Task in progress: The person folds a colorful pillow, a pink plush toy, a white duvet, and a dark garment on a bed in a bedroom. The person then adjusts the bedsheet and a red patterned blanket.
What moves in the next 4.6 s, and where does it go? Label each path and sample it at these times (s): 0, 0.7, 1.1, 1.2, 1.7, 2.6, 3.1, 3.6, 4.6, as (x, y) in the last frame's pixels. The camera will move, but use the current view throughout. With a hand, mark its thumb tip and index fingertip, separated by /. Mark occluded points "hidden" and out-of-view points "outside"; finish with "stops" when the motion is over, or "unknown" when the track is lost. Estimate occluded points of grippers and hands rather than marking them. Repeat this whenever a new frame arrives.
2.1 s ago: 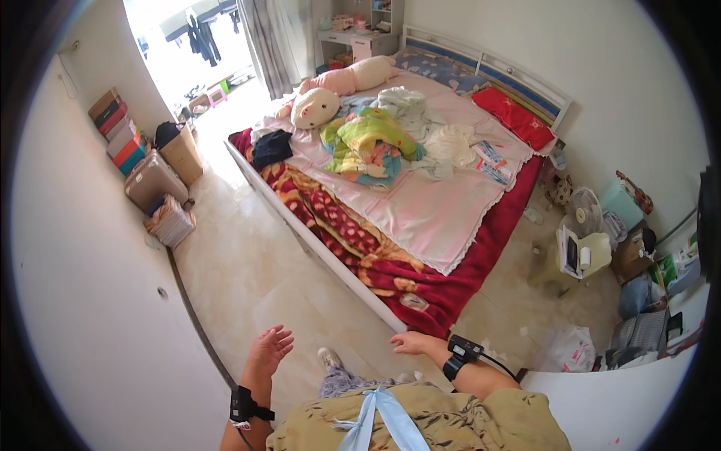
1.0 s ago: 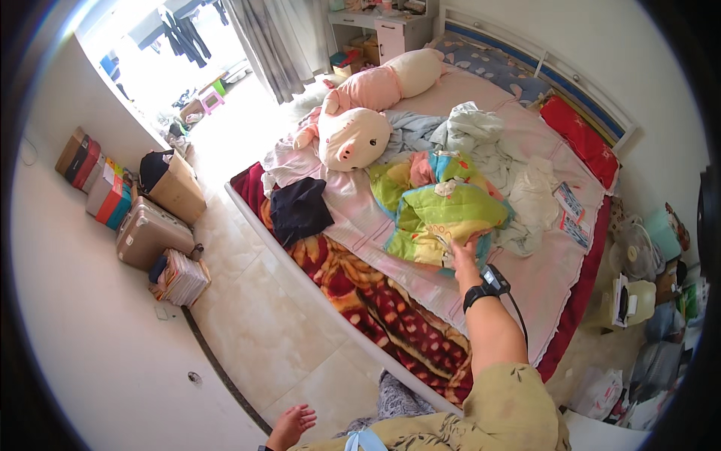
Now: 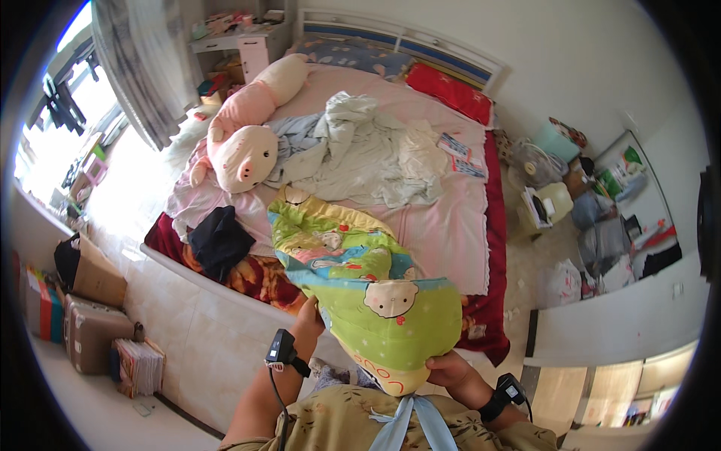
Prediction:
colorful striped small quilt: (370, 288) (290, 305) (320, 208) (351, 137) (412, 165) (360, 272) (364, 229) (369, 243) (364, 243)
left hand: (313, 289)/(329, 286) (184, 338)/(193, 318) (154, 183)/(160, 171) (148, 97)/(152, 85) (155, 147)/(148, 120) (244, 330)/(241, 316) (267, 219)/(267, 215) (269, 279)/(271, 289) (218, 266)/(217, 263)
right hand: (431, 358)/(410, 336) (382, 317)/(369, 318) (466, 155)/(469, 145) (539, 115)/(544, 107) (582, 277)/(591, 260) (455, 359)/(466, 352) (451, 214)/(466, 203) (432, 308)/(434, 311) (462, 269)/(464, 268)

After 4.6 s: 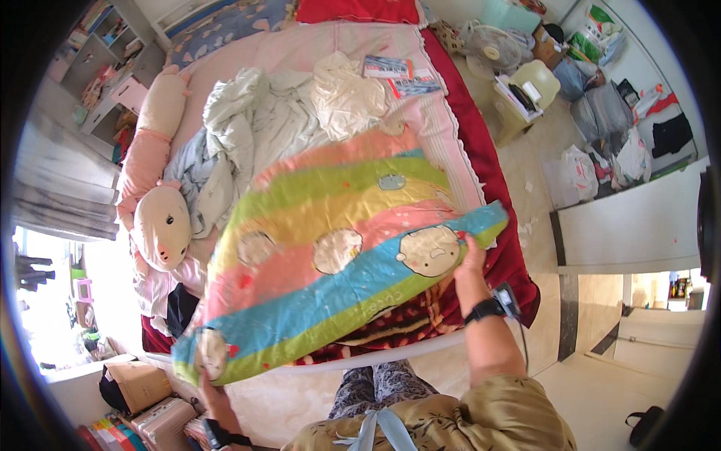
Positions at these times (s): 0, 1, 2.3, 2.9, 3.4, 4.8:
colorful striped small quilt: (332, 254) (338, 285) (348, 304) (315, 318) (321, 309) (236, 350)
left hand: (203, 370)/(202, 362) (169, 334)/(162, 319) (281, 342)/(272, 322) (247, 362)/(276, 343) (256, 372)/(244, 341) (152, 443)/(132, 422)
right hand: (468, 234)/(471, 229) (543, 207)/(549, 197) (399, 309)/(406, 285) (330, 379)/(300, 369) (323, 389)/(294, 380) (407, 208)/(375, 174)

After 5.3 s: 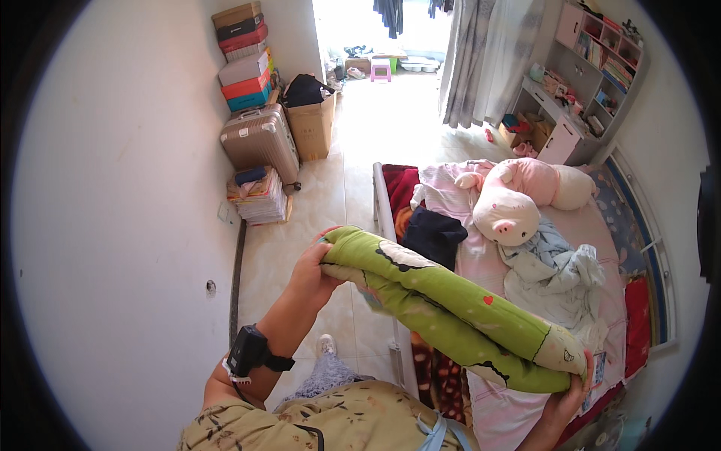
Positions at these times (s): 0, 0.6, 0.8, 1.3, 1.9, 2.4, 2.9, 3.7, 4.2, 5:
colorful striped small quilt: (451, 310) (285, 208) (266, 197) (258, 135) (252, 111) (260, 112) stops
left hand: (330, 246)/(342, 229) (182, 187)/(188, 176) (176, 184)/(181, 175) (183, 129)/(187, 125) (192, 93)/(197, 91) (236, 109)/(233, 111) (289, 118)/(292, 120) (366, 96)/(369, 102) (373, 80)/(376, 84) (440, 91)/(441, 97)
right hand: (576, 369)/(586, 350) (390, 186)/(395, 173) (350, 153)/(353, 143) (324, 95)/(325, 89) (299, 67)/(300, 66) (288, 112)/(291, 115) (362, 185)/(368, 188) (408, 199)/(408, 202) (408, 153)/(408, 158) (495, 195)/(485, 201)

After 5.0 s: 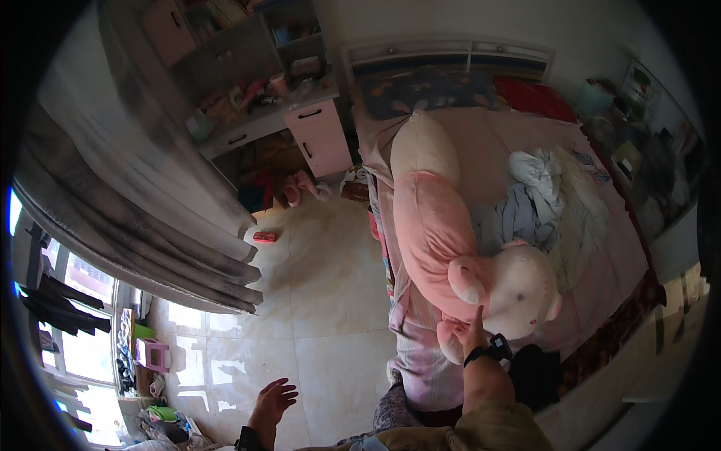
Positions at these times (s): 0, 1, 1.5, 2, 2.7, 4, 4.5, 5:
pink plush pig: (445, 242) (465, 331) (470, 340) (388, 336) outside hidden outside outside
left hand: (278, 387)/(286, 383) (377, 303)/(379, 307) (439, 316)/(435, 308) (364, 380)/(366, 358) outside unknown
right hand: (482, 307)/(467, 313) (507, 399)/(506, 379) (549, 409)/(545, 398) (397, 276)/(396, 235) (205, 430)/(197, 425) unknown

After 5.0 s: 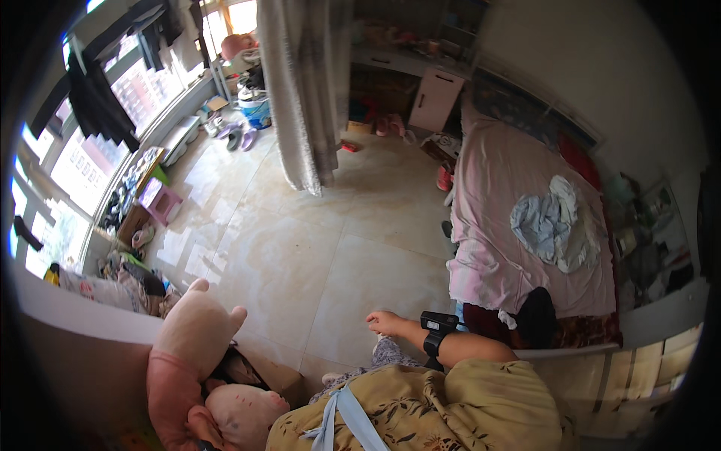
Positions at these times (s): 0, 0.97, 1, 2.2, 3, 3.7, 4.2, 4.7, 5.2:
white and pale blue duvet: (554, 225) (554, 225) (554, 225) (548, 227) (564, 190) (542, 174) (543, 165) (560, 204) (545, 215)
left hand: (202, 390)/(187, 385) (372, 189)/(369, 192) (380, 184)/(377, 187) (458, 167)/(453, 173) (512, 169)/(512, 173) (489, 102)/(489, 112) (512, 103)/(516, 108) (515, 145)/(514, 157) (512, 118)/(517, 120)
right hand: (366, 328)/(363, 321) (473, 281)/(470, 283) (476, 280)/(473, 282) (512, 235)/(509, 243) (496, 147)/(491, 149) (527, 190)/(523, 202) (594, 175)/(592, 184) (489, 275)/(480, 283) (549, 174)/(552, 175)

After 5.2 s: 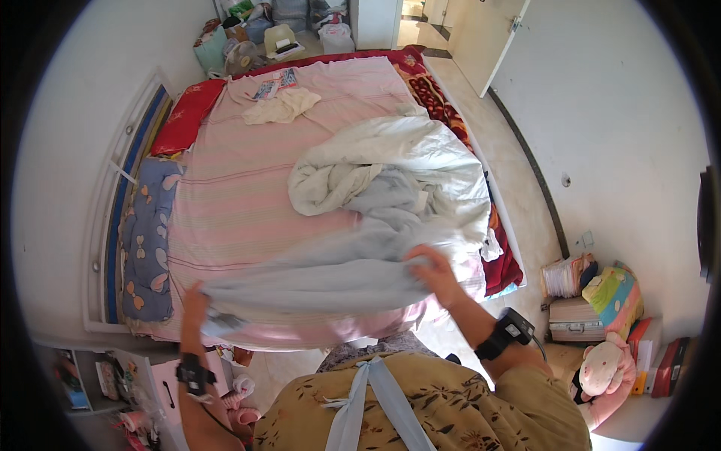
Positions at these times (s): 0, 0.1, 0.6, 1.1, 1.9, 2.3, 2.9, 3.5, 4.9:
white and pale blue duvet: (383, 220) (361, 226) (357, 226) (355, 215) (360, 234) (350, 207) (377, 205) (356, 241) (355, 251)
left hand: (207, 300)/(203, 286) (176, 282)/(169, 268) (291, 322)/(293, 307) (128, 382)/(116, 369) (121, 402)/(112, 393) (140, 434)/(125, 419) (176, 279)/(175, 246) (295, 281)/(294, 261) (272, 309)/(274, 317)
right hand: (416, 273)/(412, 264) (366, 314)/(353, 307) (311, 353)/(298, 355) (381, 251)/(377, 234) (397, 254)/(400, 259) (375, 195)/(379, 192) (426, 118)/(414, 89) (309, 286)/(298, 270) (308, 278)/(297, 269)

